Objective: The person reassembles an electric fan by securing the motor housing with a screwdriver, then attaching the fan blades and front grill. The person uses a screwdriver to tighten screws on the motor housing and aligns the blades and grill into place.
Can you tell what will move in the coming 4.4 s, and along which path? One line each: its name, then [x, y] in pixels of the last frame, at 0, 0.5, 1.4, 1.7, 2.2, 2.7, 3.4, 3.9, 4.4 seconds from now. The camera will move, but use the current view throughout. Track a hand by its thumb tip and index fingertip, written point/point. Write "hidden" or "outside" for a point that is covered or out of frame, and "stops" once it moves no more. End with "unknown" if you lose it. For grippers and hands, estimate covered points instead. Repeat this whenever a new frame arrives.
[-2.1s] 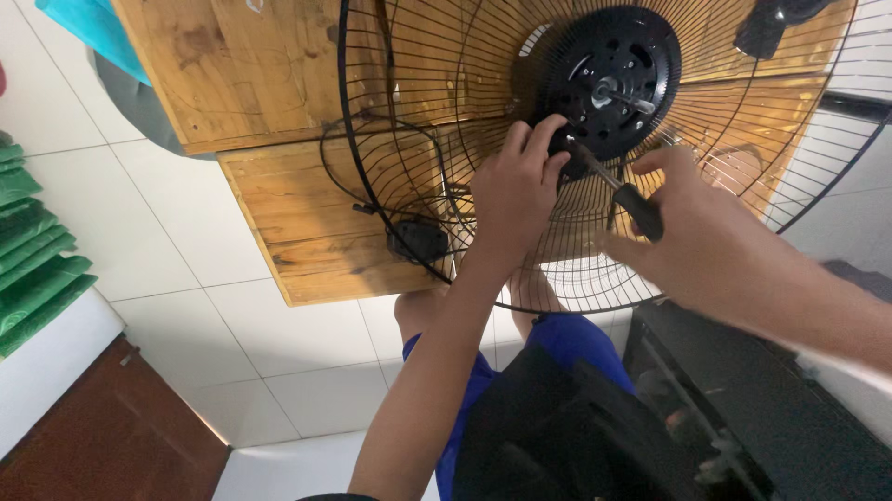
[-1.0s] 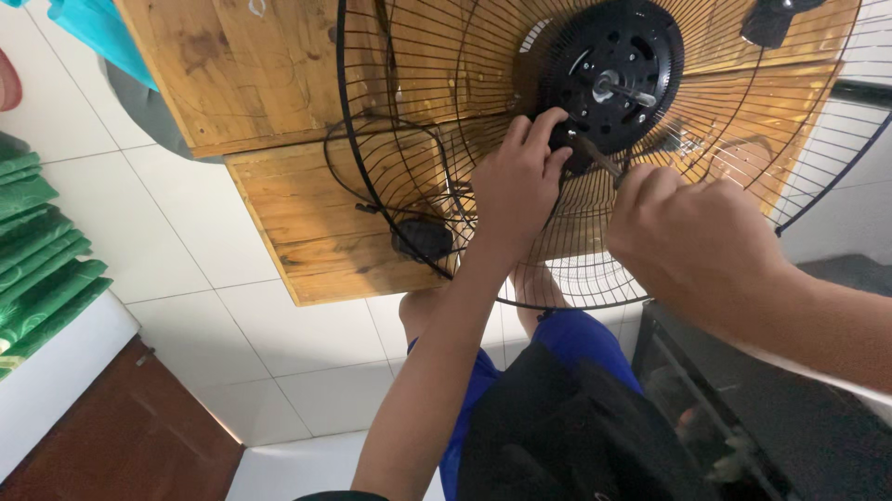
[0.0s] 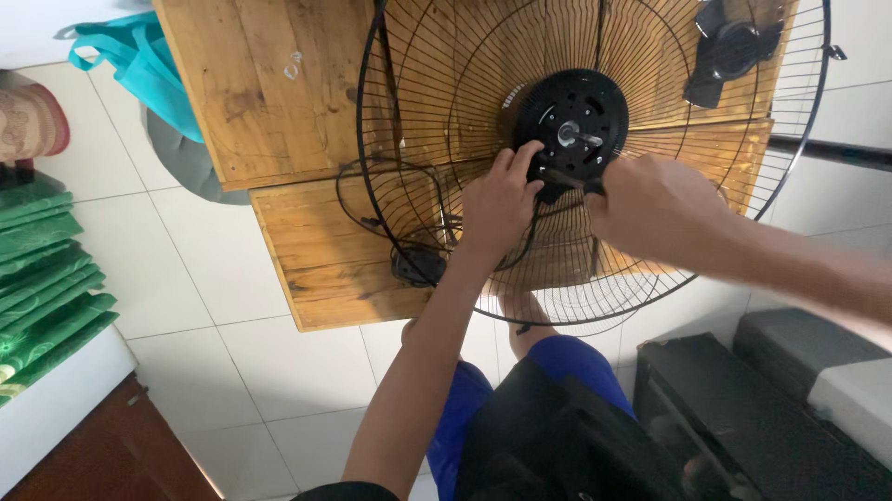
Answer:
black-handled screwdriver: [583, 185] [570, 184] [573, 188] [582, 195] [579, 190] [595, 195] [601, 203] [570, 200] [575, 203]
left hand: [542, 184]/[537, 144] [440, 79]/[380, 45] [357, 94]/[410, 108] [358, 174]/[427, 163] [465, 199]/[420, 166] [558, 228]/[519, 155] stops
right hand: [600, 200]/[631, 212] [614, 226]/[615, 204] [616, 224]/[606, 191] [598, 212]/[618, 213] [620, 223]/[622, 208] [599, 209]/[641, 214] [606, 222]/[616, 222] [606, 243]/[618, 239] [621, 242]/[622, 216]

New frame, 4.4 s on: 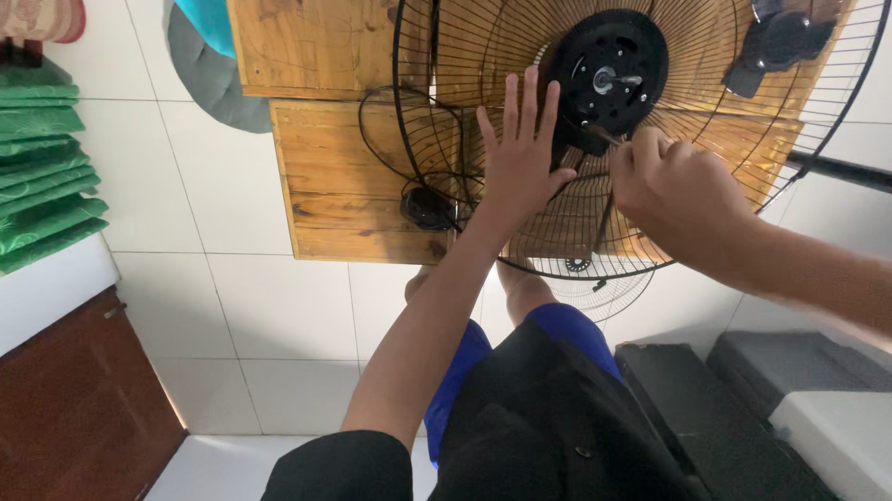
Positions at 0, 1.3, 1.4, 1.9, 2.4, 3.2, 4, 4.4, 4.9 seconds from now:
right hand: [650, 187]/[657, 157] [633, 148]/[627, 156] [617, 190]/[640, 152] [635, 147]/[652, 183] [640, 165]/[644, 129] [642, 156]/[643, 135] [641, 165]/[643, 127] [624, 152]/[658, 159] [660, 159]/[660, 123]

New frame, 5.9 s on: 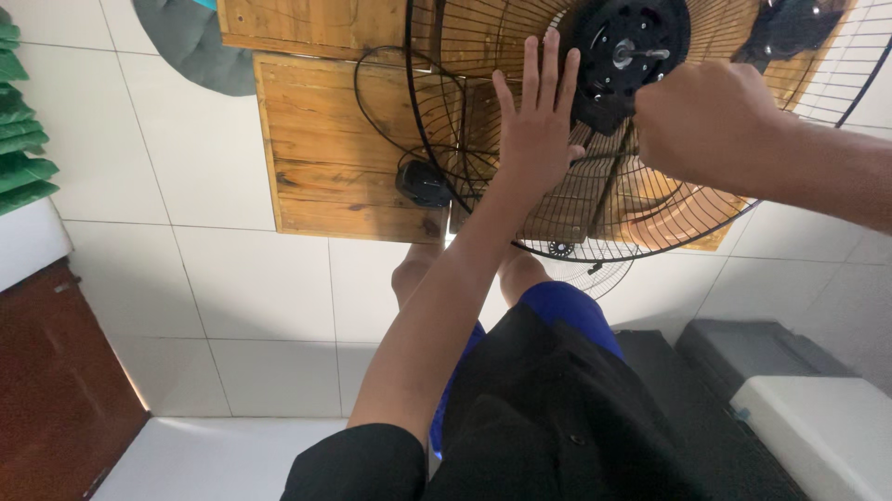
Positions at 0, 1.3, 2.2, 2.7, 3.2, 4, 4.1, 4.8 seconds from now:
black-handled screwdriver: [627, 103] [840, 138] [783, 171] [786, 169] [785, 170] [798, 233] [747, 227] [638, 192]
fan motor with black wire grill: [623, 54] [620, 29] [613, 41] [614, 40] [607, 47] [583, 46] stops
small silver screw: hidden [592, 76] [583, 89] [582, 90] [578, 95] [563, 87] stops
left hand: [584, 152]/[570, 50] [502, 1]/outside outside outside outside [464, 116]/[452, 86] [590, 180]/[586, 164] [650, 191]/[636, 219]
right hand: [667, 133]/[684, 132] [810, 123]/[856, 106] [753, 151]/[761, 147] [752, 153]/[766, 148] [753, 151]/[763, 149] [778, 228]/[754, 231] [723, 238]/[712, 241] [693, 160]/[698, 148]

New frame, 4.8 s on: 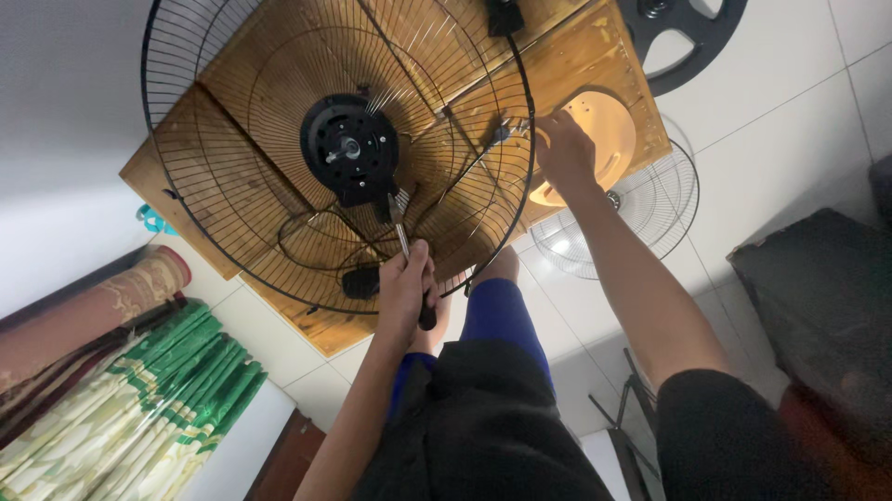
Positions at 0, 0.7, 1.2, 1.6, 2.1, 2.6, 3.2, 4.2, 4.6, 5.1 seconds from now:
black-handled screwdriver: [408, 255] [400, 252] [336, 284] [307, 297] [303, 282] [293, 259] [288, 260] [280, 254] [286, 249] [291, 246]
small silver screw: hidden hidden hidden [264, 188] [283, 166] [282, 175] [278, 181] [272, 189] [276, 187] [268, 182]
left hand: [420, 245]/[428, 273] [412, 238]/[418, 265] [343, 270]/[357, 293] [311, 282]/[327, 303] [306, 269]/[323, 288] [296, 255]/[317, 277] [286, 253]/[309, 277] [282, 246]/[302, 272] [285, 243]/[309, 265] [292, 243]/[316, 266]
right hand: [535, 139]/[534, 126] [531, 137]/[528, 127] [524, 144]/[520, 125] [264, 179]/[264, 166] [297, 160]/[299, 151] [295, 172]/[296, 162] [286, 172]/[294, 166] [282, 181]/[286, 173] [284, 177]/[290, 170] [272, 173]/[282, 167]

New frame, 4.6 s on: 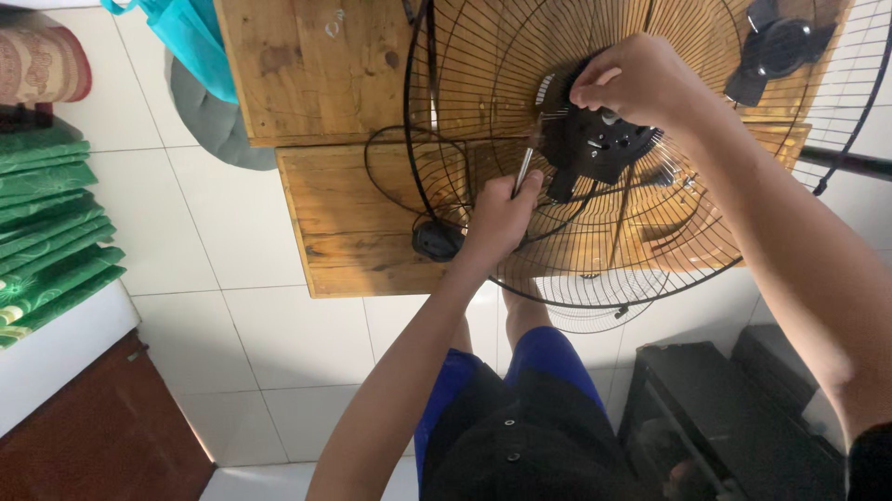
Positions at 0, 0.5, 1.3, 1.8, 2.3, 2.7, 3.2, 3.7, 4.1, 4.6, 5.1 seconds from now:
black-handled screwdriver: [521, 177] [530, 176] [685, 123] [659, 92] [651, 96] [614, 99] [608, 93] [608, 94] [607, 101] [592, 92] [589, 109]
fan motor with black wire grill: [606, 114] [604, 112] [604, 112] [606, 109] [606, 107] [607, 105] [607, 97] [604, 94] [606, 86] [594, 91] [585, 134]
small silver screw: [571, 106] [576, 95] [580, 94] [582, 95] [587, 92] [577, 91] [568, 95] [563, 94] [560, 98] hidden hidden
left hand: [539, 171]/[532, 207] [546, 175]/[539, 213] [572, 114]/[565, 98] [581, 99]/[574, 88] [579, 99]/[575, 91] [573, 97]/[571, 86] [573, 94]/[569, 86] [565, 92]/[561, 87] [563, 87]/[557, 86] [548, 131]/[542, 89] [488, 294]/[484, 271]
right hand: [578, 99]/[579, 94] [576, 87]/[577, 85] [699, 146]/[692, 112] [681, 106]/[688, 84] [671, 115]/[685, 93] [675, 127]/[701, 118] [650, 106]/[653, 78] [634, 113]/[664, 83] [631, 109]/[629, 68] [613, 107]/[649, 89] [608, 99]/[628, 88]

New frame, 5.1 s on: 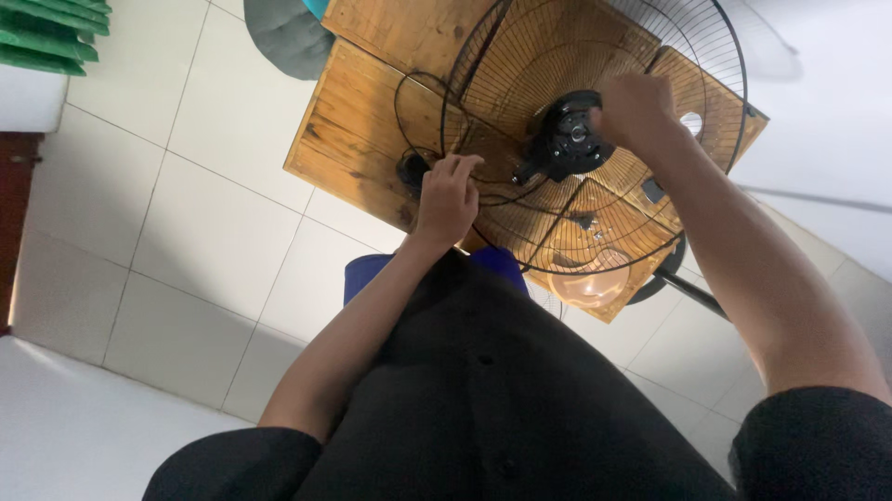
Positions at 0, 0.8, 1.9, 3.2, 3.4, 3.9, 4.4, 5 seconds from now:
black-handled screwdriver: [587, 114] [599, 106] [611, 89] [613, 136] [628, 113] [617, 131] [596, 128] [583, 123]
fan motor with black wire grill: [576, 132] [587, 148] [585, 143] [589, 127] [592, 124] [584, 129] stops
left hand: [471, 181]/[480, 157] [501, 177]/[511, 158] [500, 168]/[510, 151] [506, 143]/[517, 137] [508, 139]/[517, 132] stops
right hand: [601, 112]/[614, 113] [584, 114]/[618, 79] [593, 94]/[607, 83] [617, 136]/[635, 149] [627, 107]/[644, 124] [609, 122]/[612, 129] [612, 144]/[620, 150] [607, 136]/[616, 132]

